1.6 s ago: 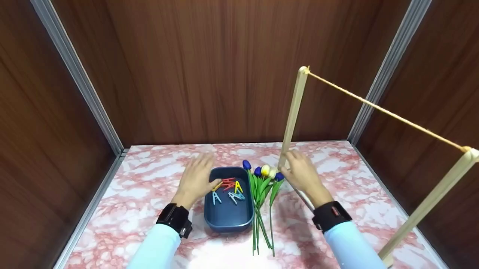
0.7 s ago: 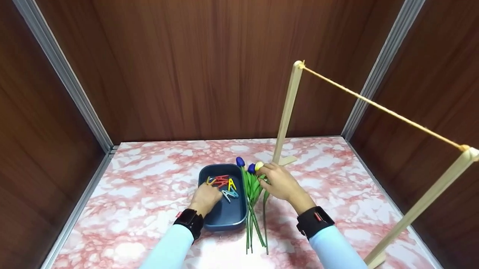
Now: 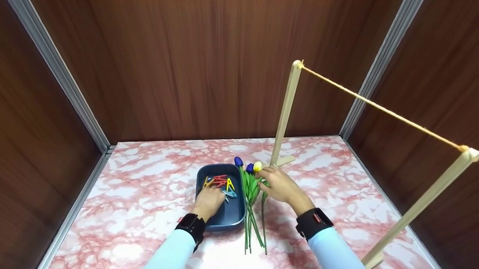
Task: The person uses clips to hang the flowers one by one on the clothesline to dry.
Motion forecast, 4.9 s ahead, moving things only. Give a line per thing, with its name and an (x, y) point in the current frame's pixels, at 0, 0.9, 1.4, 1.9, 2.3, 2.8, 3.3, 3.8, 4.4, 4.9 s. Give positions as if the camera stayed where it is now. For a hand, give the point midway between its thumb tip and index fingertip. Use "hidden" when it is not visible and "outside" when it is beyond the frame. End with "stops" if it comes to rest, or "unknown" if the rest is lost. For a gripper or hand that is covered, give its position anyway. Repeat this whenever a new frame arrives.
light blue clothespin: hidden (222, 186) (224, 177) (230, 172) stops
blue tulip: (263, 203) (263, 203) (263, 203) (263, 203) (263, 203) (264, 203) (265, 202) (266, 204) (262, 201) (269, 188)
left hand: (222, 196) (228, 185) (230, 175) (234, 166) stops
right hand: (261, 179) (262, 181) (263, 183) (265, 185) (266, 189) (270, 199) (268, 203) (269, 205) (265, 195) (266, 186)

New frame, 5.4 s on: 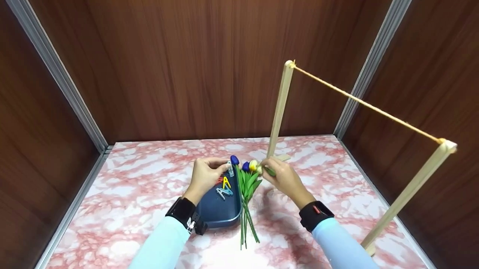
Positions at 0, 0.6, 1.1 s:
blue tulip: (269, 171) (276, 149) (286, 127)
right hand: (266, 166) (278, 145) (288, 124)

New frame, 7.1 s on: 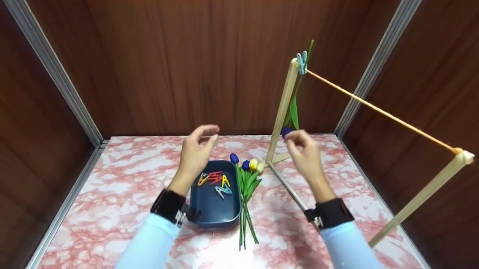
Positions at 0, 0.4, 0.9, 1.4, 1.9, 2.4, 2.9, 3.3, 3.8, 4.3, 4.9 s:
pale gray clothespin: (220, 192) (220, 192) (220, 192) (222, 195) (222, 199) (222, 195) (226, 178) (243, 169) (250, 164) stops
left hand: (222, 130) (229, 171) (225, 184) (221, 193) (223, 197) (223, 194) (227, 176) (243, 169) (254, 166) stops
right hand: (291, 137) (260, 167) (255, 178) (258, 179) (260, 179) (260, 180) (260, 172) (253, 162) (254, 159) stops

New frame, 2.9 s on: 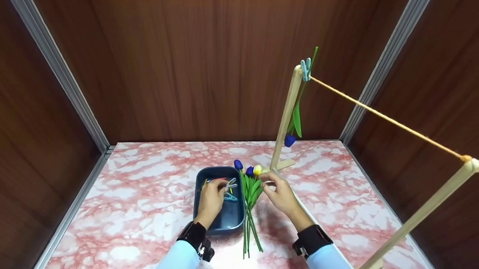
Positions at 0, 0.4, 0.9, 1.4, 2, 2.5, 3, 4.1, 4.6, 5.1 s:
pale gray clothespin: (231, 184) (247, 175) (254, 170) (255, 170) (257, 170) (265, 174) (266, 177) (270, 178) stops
yellow tulip: (251, 195) (251, 195) (251, 195) (251, 195) (251, 195) (251, 195) (251, 195) (264, 198) (264, 199) (266, 202)
left hand: (232, 182) (247, 175) (258, 173) (260, 174) (261, 173) (259, 184) (258, 203) (264, 200) (265, 204) (268, 202)
right hand: (264, 178) (258, 168) (258, 166) (259, 167) (261, 165) (267, 163) (271, 166) (275, 168) (276, 169) (282, 168)

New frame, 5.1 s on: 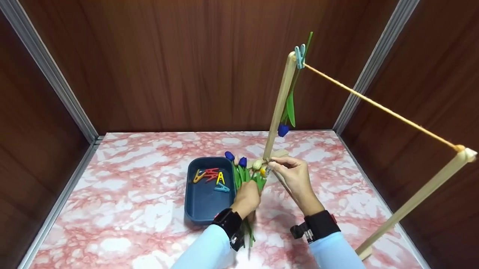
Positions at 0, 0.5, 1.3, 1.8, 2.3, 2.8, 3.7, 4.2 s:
pale gray clothespin: (265, 169) (271, 166) (277, 160) (284, 154) (298, 127) (329, 66) (314, 67) (312, 70)
yellow tulip: (257, 193) (260, 193) (255, 180) (265, 161) (279, 137) (300, 105) (303, 97) (304, 95)
left hand: (261, 192) (268, 183) (267, 167) (271, 152) (284, 126) (304, 103) (308, 96) (310, 94)
right hand: (275, 158) (280, 156) (285, 152) (292, 143) (308, 115) (344, 51) (326, 49) (322, 55)

